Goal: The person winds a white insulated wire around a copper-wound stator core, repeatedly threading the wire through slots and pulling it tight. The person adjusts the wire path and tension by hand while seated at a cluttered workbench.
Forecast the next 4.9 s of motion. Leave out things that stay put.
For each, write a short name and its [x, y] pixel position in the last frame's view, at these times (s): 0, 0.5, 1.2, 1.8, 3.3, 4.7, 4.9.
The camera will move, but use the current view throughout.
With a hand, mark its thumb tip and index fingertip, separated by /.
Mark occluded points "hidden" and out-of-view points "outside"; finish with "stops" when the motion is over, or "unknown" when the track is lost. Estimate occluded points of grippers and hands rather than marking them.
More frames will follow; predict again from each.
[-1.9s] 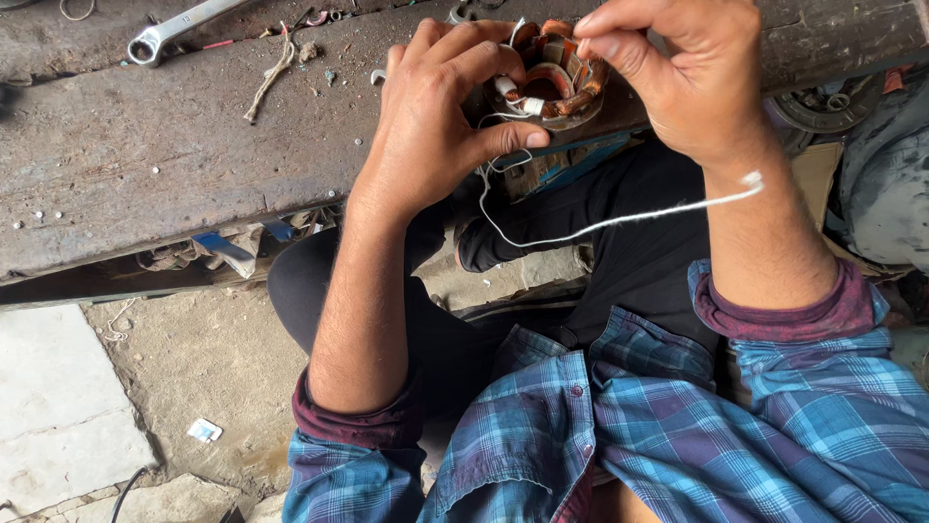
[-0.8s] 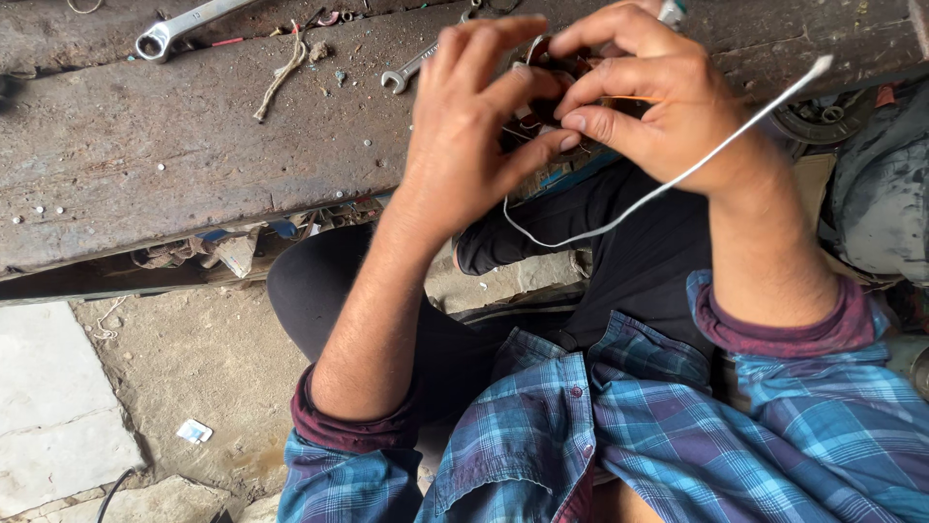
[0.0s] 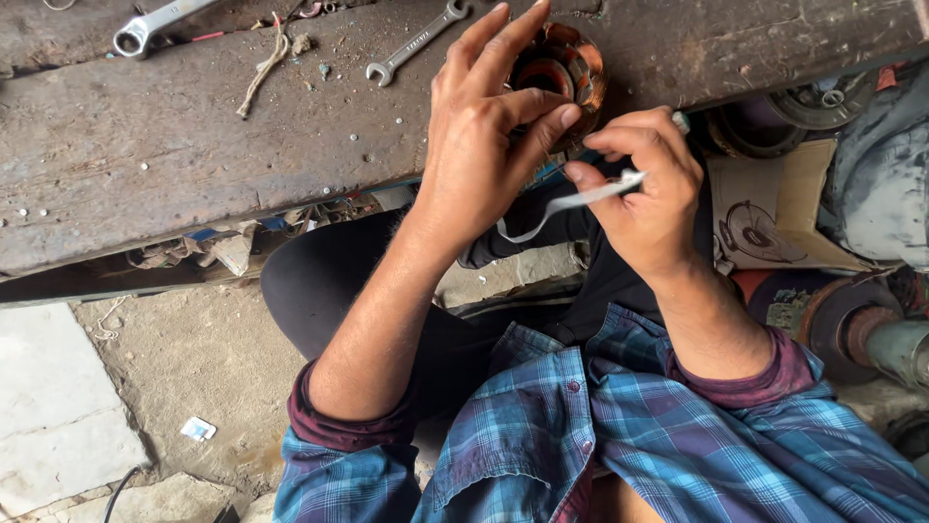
white insulated wire: [559, 205] [581, 178] [638, 178] [625, 197] [632, 210] [552, 189] [578, 157]
copper-wound stator core: [555, 78] [555, 78] [555, 78] [553, 80] [548, 82] [533, 97] [544, 92]
thin copper wire piece: [615, 145] [612, 170] hidden hidden hidden hidden hidden
left hand: [571, 121]/[563, 104] [511, 84]/[503, 82] [562, 67]/[543, 48] [550, 100]/[539, 80] [528, 134]/[530, 120] [528, 165]/[542, 43] [554, 160]/[579, 58]
right hand: [567, 164]/[596, 142] [622, 182]/[635, 186] [807, 270]/[807, 273] [705, 222]/[716, 205] [711, 246]/[724, 233] [597, 236]/[583, 255] [593, 217]/[583, 214]

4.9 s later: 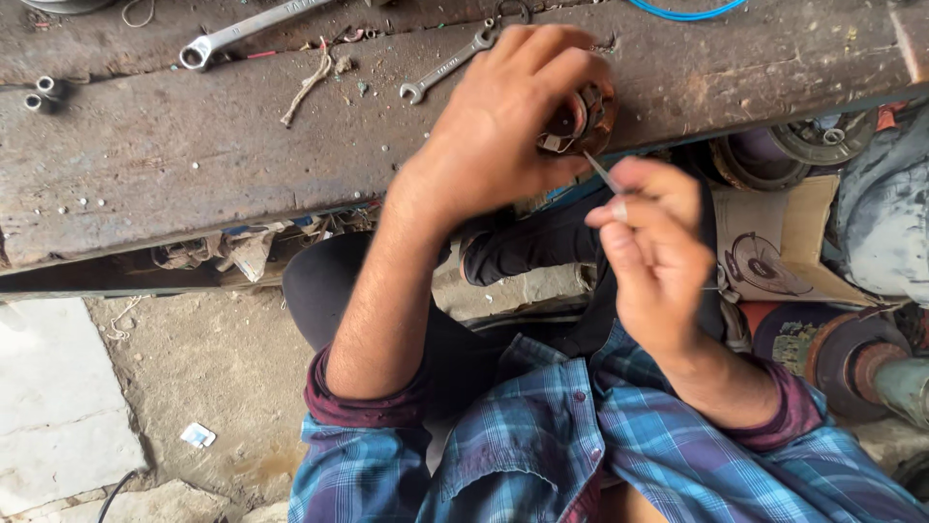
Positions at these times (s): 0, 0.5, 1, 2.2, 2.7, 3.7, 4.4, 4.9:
white insulated wire: [602, 174] [649, 193] [663, 97] [603, 146] [604, 227] [627, 226] [470, 84] [551, 37]
left hand: [579, 177]/[608, 83] [623, 101]/[615, 118] unknown
right hand: [615, 230]/[605, 228] [685, 257]/[680, 239] [748, 120]/[710, 115] [731, 172]/[719, 169] [678, 188]/[685, 194] [700, 193]/[690, 205] [737, 159]/[713, 148] [651, 115]/[638, 96]

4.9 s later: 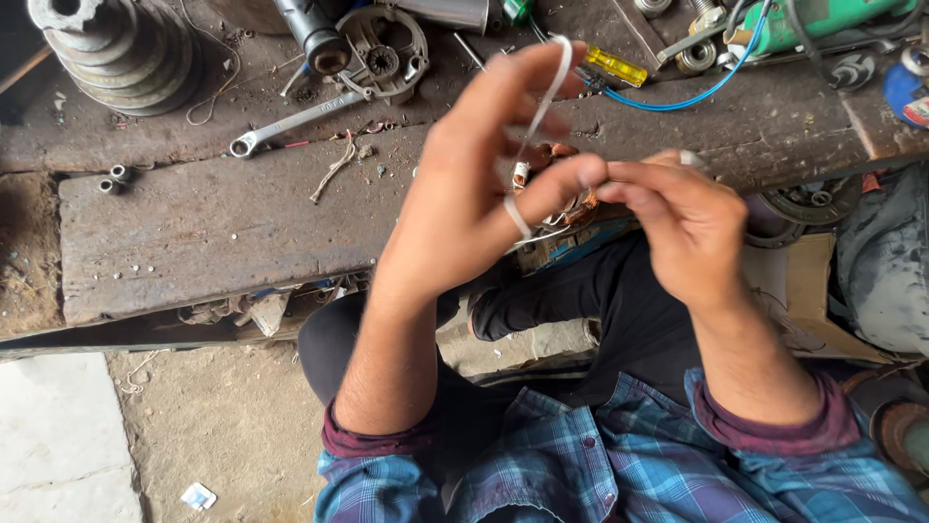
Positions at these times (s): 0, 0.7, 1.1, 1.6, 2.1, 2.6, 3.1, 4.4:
white insulated wire: [534, 131] [547, 224] [551, 224] [530, 229] [554, 221] [527, 235] [530, 216] [534, 208]
thin copper wire piece: hidden hidden hidden hidden hidden [590, 190] [588, 218] hidden
left hand: [585, 165]/[566, 81] [551, 180]/[551, 160] [549, 183]/[564, 150] [542, 170]/[539, 150] [552, 179]/[548, 169] [555, 176]/[554, 160] [559, 143]/[562, 135] [571, 217]/[576, 104]
right hand: [631, 181]/[618, 164] [565, 172]/[570, 160] [568, 183]/[569, 169] [568, 179]/[568, 163] [569, 186]/[571, 169] [585, 203]/[608, 188] [590, 233]/[603, 239] [641, 310]/[626, 316]

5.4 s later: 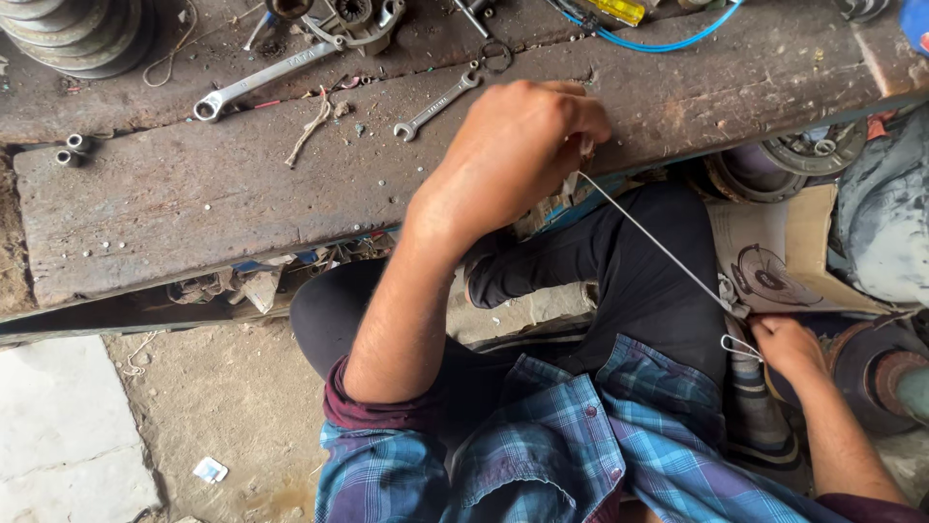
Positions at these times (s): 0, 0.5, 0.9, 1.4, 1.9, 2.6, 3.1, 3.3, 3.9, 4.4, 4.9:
white insulated wire: [653, 240] [603, 209] [596, 209] [595, 221] [595, 220] [588, 224] [582, 240] [581, 246] [584, 233] [600, 242] [562, 250]
copper-wound stator core: [574, 152] [583, 159] [573, 140] [574, 140] [574, 140] [574, 138] [545, 119] [532, 111] [565, 137] [562, 138] [559, 147]
left hand: [572, 138]/[597, 124] [581, 160]/[588, 143] [561, 141]/[564, 127] [586, 166]/[569, 148] [560, 145]/[558, 128] [568, 154]/[561, 137] [576, 154]/[580, 143] [587, 159]/[601, 145] [543, 166]/[545, 160] [544, 174]/[545, 163] [540, 198]/[557, 157]
right hand: [744, 311]/[749, 311] [623, 242]/[627, 211] [599, 231]/[584, 235] [603, 249]/[588, 251] [599, 254]/[584, 255] [592, 263]/[581, 260] [580, 272]/[570, 273] [578, 275]/[568, 275] [588, 276]/[578, 271] [619, 298]/[611, 288] [568, 382]/[565, 374]

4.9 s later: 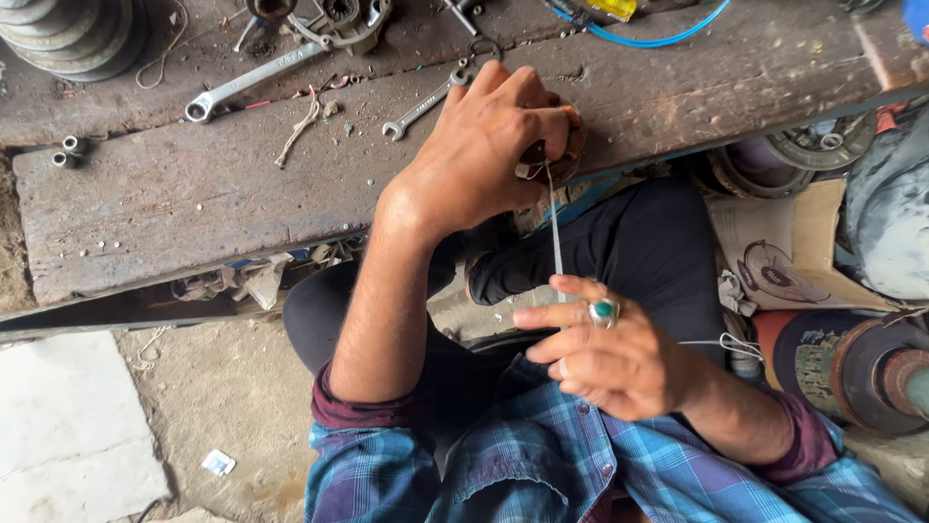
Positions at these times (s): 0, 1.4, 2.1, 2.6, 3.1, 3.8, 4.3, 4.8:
white insulated wire: [556, 247] [591, 236] [645, 203] [630, 148] [637, 133] [560, 210] [556, 257] [609, 137]
copper-wound stator core: [552, 142] [558, 131] [527, 140] stops
thin copper wire piece: hidden hidden hidden hidden hidden hidden [646, 287] [562, 253]
left hand: [534, 194]/[551, 153] [545, 213]/[584, 106] [638, 230]/[627, 198] [578, 72]/outside [531, 79]/[547, 87] [586, 150]/[604, 134] [532, 29]/[534, 26] [635, 170]/[616, 151]
right hand: [561, 381]/[558, 373] [668, 308]/[650, 328] [667, 219]/[644, 217] [692, 178]/[658, 194] [702, 193]/[682, 202] [666, 170]/[652, 180] [681, 189]/[670, 183] [663, 99]/[671, 87]

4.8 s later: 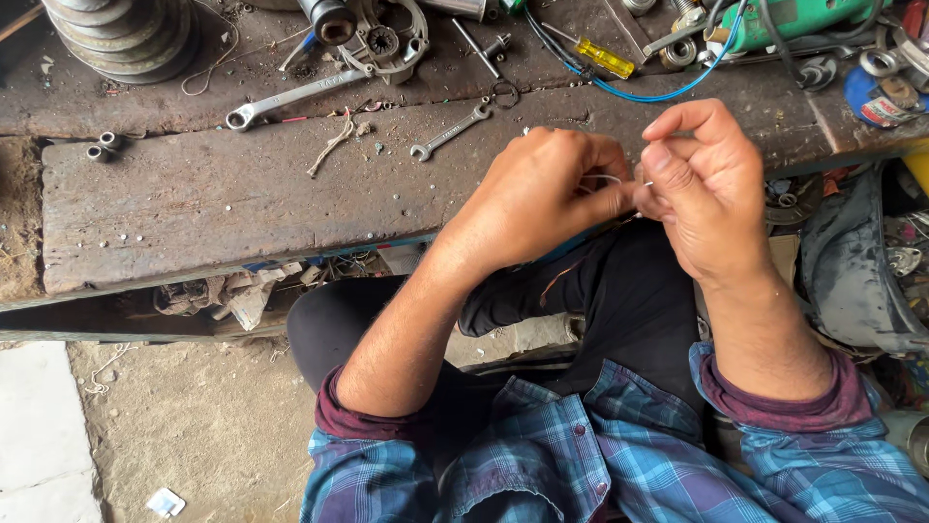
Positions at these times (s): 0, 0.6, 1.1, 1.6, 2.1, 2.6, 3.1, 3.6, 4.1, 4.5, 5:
white insulated wire: [607, 179] [477, 237] [496, 186] [492, 217] [485, 246] [530, 207] [534, 141] [549, 149] [554, 148] [564, 156] [599, 177]
thin copper wire piece: [560, 279] hidden hidden [579, 118] hidden hidden hidden hidden hidden [594, 208] hidden
left hand: [629, 208]/[612, 192] [509, 75]/[489, 118] [556, 121]/[523, 150] [521, 148]/[501, 158] [518, 97]/[493, 110] [597, 138]/[572, 138] [583, 134]/[559, 132] [603, 151]/[573, 141] [607, 147]/[580, 137] [621, 153]/[591, 140] [590, 171]/[609, 56]
right hand: [654, 151]/[660, 141] [636, 199]/[630, 192] [605, 130]/[595, 119] [611, 104]/[604, 93] [579, 161]/[571, 148] [554, 174]/[569, 164] [613, 117]/[623, 114] [619, 137]/[628, 134] [568, 159]/[580, 154] [583, 215]/[604, 196] [683, 287]/[683, 283]

